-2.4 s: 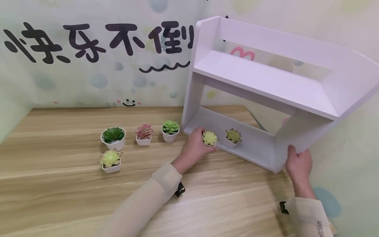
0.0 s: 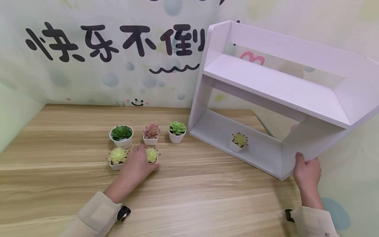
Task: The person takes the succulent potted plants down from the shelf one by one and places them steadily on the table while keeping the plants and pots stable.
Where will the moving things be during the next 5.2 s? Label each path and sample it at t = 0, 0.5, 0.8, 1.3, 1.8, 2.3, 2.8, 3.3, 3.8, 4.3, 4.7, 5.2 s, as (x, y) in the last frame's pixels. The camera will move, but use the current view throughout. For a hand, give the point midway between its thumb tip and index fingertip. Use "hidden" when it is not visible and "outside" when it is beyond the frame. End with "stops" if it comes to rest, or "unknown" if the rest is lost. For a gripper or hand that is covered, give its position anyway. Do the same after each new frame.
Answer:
red-tipped yellow-green succulent in white square pot: (239, 142) (239, 142) (239, 142) (239, 142) (239, 142) (239, 142) (239, 142) (239, 142) (237, 141) (233, 145) (215, 144) (196, 151)
left hand: (151, 157) (158, 149) (180, 150) (211, 148) (224, 144) (228, 139) (237, 139) (238, 141) (238, 141) (233, 145) (217, 144) (195, 152)

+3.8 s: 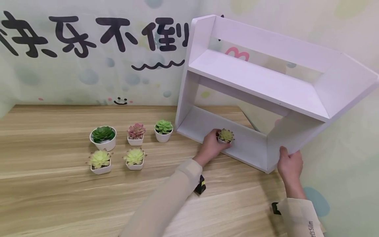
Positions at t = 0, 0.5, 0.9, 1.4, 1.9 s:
red-tipped yellow-green succulent in white square pot: (224, 138) (220, 142) (203, 141) (183, 150) (171, 155)
left hand: (225, 137) (220, 142) (204, 142) (183, 150) (170, 156)

